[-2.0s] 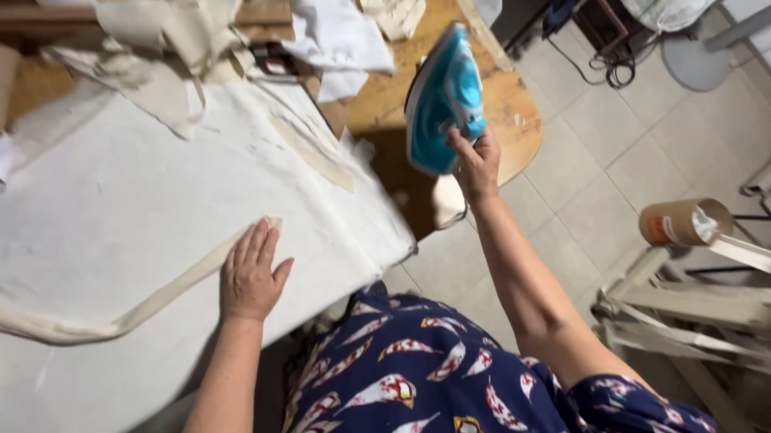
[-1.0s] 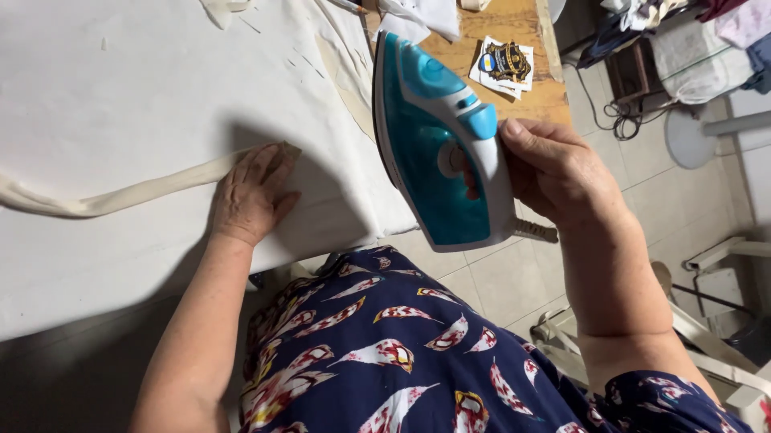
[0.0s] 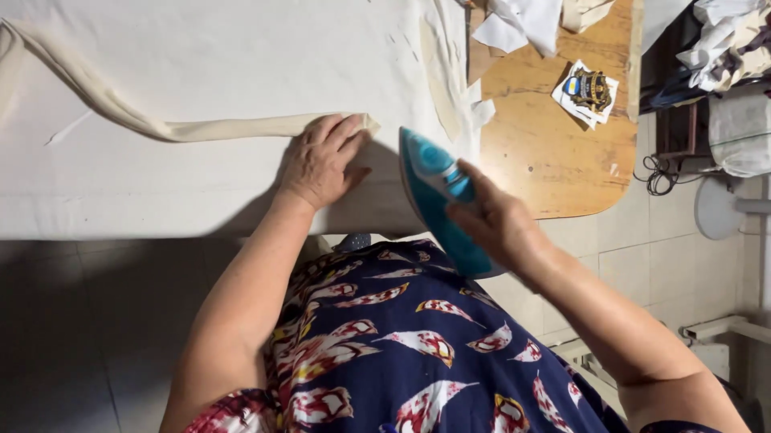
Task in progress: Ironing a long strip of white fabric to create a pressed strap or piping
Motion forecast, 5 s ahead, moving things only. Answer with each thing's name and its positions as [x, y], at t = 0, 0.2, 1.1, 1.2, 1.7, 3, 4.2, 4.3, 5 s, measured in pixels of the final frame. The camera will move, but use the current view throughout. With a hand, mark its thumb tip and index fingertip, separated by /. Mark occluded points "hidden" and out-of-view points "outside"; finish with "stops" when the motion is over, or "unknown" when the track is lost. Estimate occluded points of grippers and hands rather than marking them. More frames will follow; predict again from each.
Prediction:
teal and white steam iron: [446, 198] [412, 191] [407, 186] [402, 180] [385, 166] [344, 124] [349, 134] [363, 142] [350, 144]
long cream fabric strip: [157, 129] [143, 128] [111, 110] [110, 110] [94, 105] [62, 86] [76, 86] [75, 81] [69, 60]
left hand: [367, 171]/[366, 134] [361, 161]/[360, 130] [354, 152]/[353, 133] [351, 149]/[350, 134] [329, 144]/[329, 136] [209, 122]/[197, 109] [252, 129]/[233, 113] [252, 128]/[235, 114] [250, 113]/[248, 113]
right hand: [452, 207]/[464, 158] [413, 191]/[426, 151] [407, 196]/[421, 155] [403, 190]/[416, 148] [384, 165]/[397, 130] [371, 130]/[345, 109] [360, 141]/[351, 97] [373, 148]/[362, 107] [356, 161]/[357, 117]

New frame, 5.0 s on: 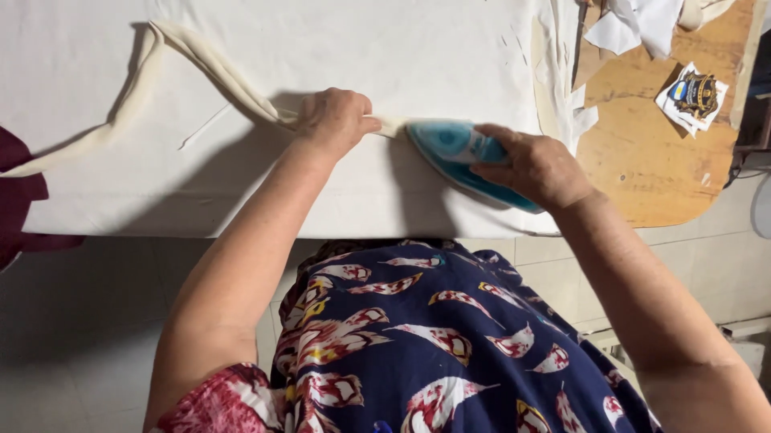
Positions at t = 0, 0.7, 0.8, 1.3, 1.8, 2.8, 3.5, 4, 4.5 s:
teal and white steam iron: [472, 159] [499, 170] [502, 178] [484, 163] [479, 152] [468, 146] [472, 157] [450, 131] [432, 118]
long cream fabric strip: [217, 70] [212, 69] [214, 68] [213, 50] [201, 43] [194, 24] [191, 22] [184, 14] [176, 8]
left hand: [371, 122]/[364, 119] [413, 127]/[410, 116] [414, 122]/[410, 118] [420, 112]/[401, 112] [389, 106]/[372, 102] [303, 271]/[295, 277] [386, 96]/[380, 88] [371, 108]/[350, 84] [352, 84]/[325, 73]
right hand: [478, 177]/[482, 132] [505, 179]/[516, 137] [510, 188]/[518, 145] [492, 180]/[494, 135] [490, 166]/[489, 122] [480, 164]/[478, 117] [486, 170]/[483, 126] [461, 150]/[461, 105] [440, 135]/[440, 87]

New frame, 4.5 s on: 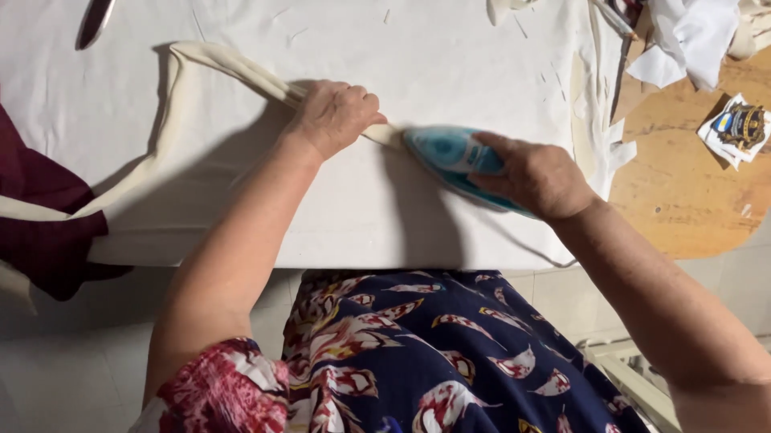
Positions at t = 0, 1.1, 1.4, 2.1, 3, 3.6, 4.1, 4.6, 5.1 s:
teal and white steam iron: [467, 165] [483, 196] [481, 192] [462, 166] [441, 150] [439, 147] [429, 147] [412, 143] [408, 132]
long cream fabric strip: [223, 58] [215, 55] [209, 67] [218, 56] [194, 55] [200, 63] [206, 56] [200, 49] [199, 48]
left hand: [386, 122]/[361, 112] [407, 136]/[400, 124] [412, 125]/[407, 118] [390, 122]/[378, 115] [331, 104]/[331, 88] [346, 87]/[327, 85] [348, 86]/[329, 81] [347, 84]/[330, 73] [336, 80]/[310, 60]
right hand: [475, 182]/[476, 135] [491, 211]/[502, 166] [490, 212]/[497, 168] [469, 186]/[479, 139] [456, 175]/[455, 127] [449, 168]/[450, 122] [431, 169]/[435, 122] [419, 164]/[424, 114] [410, 144]/[411, 99]

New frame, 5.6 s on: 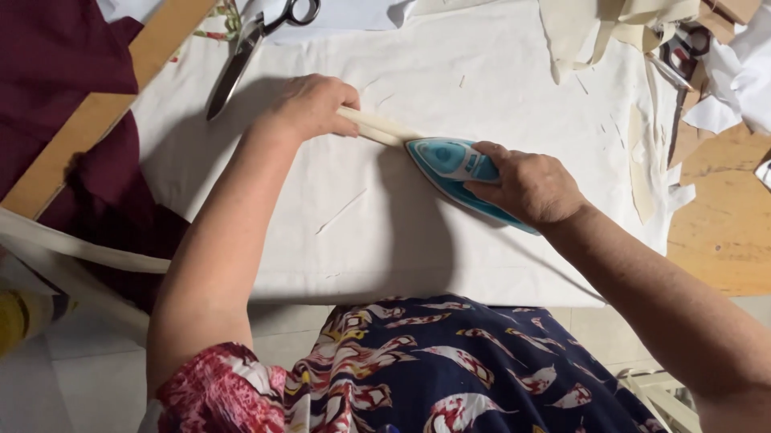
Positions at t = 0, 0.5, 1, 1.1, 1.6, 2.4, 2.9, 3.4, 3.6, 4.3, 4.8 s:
teal and white steam iron: [467, 177] [465, 173] [459, 172] [458, 171] [449, 160] [470, 181] [439, 153] [442, 157] [466, 182] [391, 122] [442, 170]
long cream fabric strip: [367, 124] [365, 124] [370, 127] [373, 126] [367, 117] [300, 138] [291, 129] [251, 167] [372, 122] [226, 153] [259, 102]
left hand: [357, 134]/[354, 116] [355, 122]/[342, 107] [357, 114]/[348, 112] [360, 108]/[353, 103] [354, 111]/[368, 94] [397, 118]/[377, 115] [384, 105]/[370, 104] [359, 99]/[347, 91] [365, 102]/[345, 93] [321, 66]/[320, 59] [349, 120]/[344, 98]
right hand: [470, 187]/[475, 147] [468, 187]/[468, 145] [466, 191]/[464, 147] [463, 192]/[461, 149] [451, 165]/[462, 126] [479, 197]/[481, 153] [445, 169]/[452, 124] [442, 159]/[456, 122] [470, 191]/[470, 148] [390, 125]/[403, 87] [439, 169]/[451, 139]

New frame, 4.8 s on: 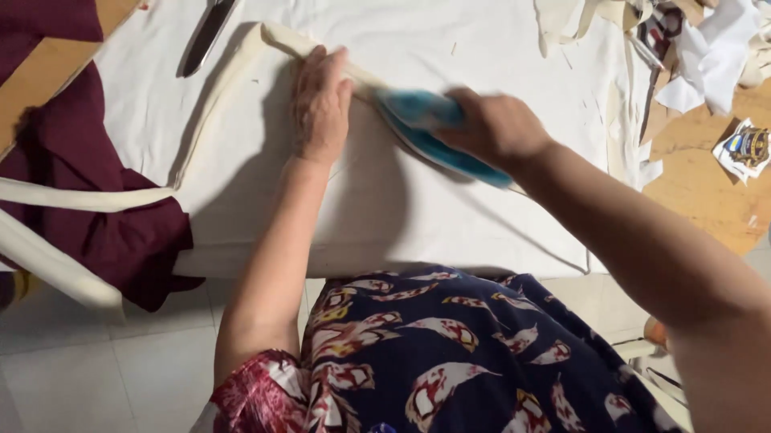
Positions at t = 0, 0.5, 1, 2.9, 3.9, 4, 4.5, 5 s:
teal and white steam iron: [440, 130] [547, 202] [427, 129] outside [558, 69] stops
long cream fabric strip: [247, 51] [258, 38] [242, 45] [323, 55] [359, 57] [373, 54] [408, 71] [458, 226]
left hand: [343, 77]/[339, 51] [361, 88]/[358, 74] [355, 83]/[343, 62] [508, 218]/[510, 168] [507, 217]/[513, 172] [513, 210]/[521, 167] [549, 181]/[540, 177] [648, 228]/[650, 223]
right hand: [436, 129]/[448, 100] [553, 218]/[557, 175] [432, 141]/[440, 96] outside [585, 167]/[614, 147] [614, 208]/[623, 198] [614, 252]/[594, 256] [733, 242]/[734, 241]

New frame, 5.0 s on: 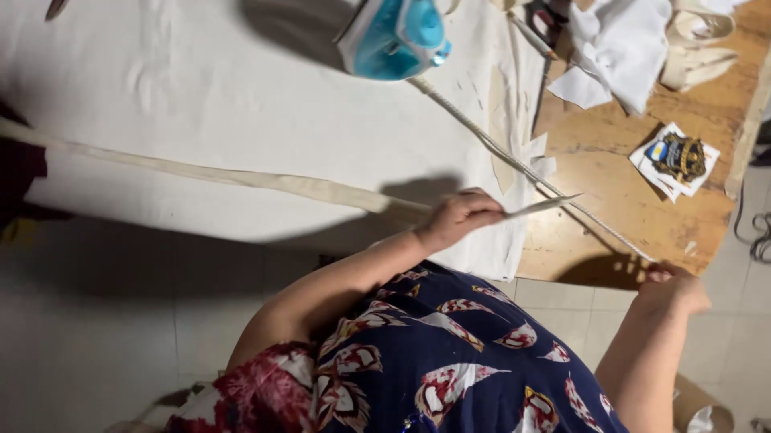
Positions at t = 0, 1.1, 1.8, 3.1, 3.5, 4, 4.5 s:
teal and white steam iron: [395, 36] [395, 36] [441, 212] [417, 212] [402, 201] [453, 215] [413, 212]
long cream fabric strip: [277, 182] [253, 164] [268, 167] [275, 159] [272, 163] [295, 174] [288, 170]
left hand: [496, 215]/[499, 209] [272, 166]/[277, 167] [274, 153]/[285, 162] [285, 156]/[281, 170] [292, 166]/[290, 174] [321, 173]/[322, 184] [308, 174]/[310, 181]
right hand: [669, 269]/[669, 269] [461, 182]/[476, 161] [437, 229]/[478, 218] [409, 237]/[445, 217] [385, 214]/[432, 201] [449, 247]/[480, 222] [403, 226]/[447, 213]

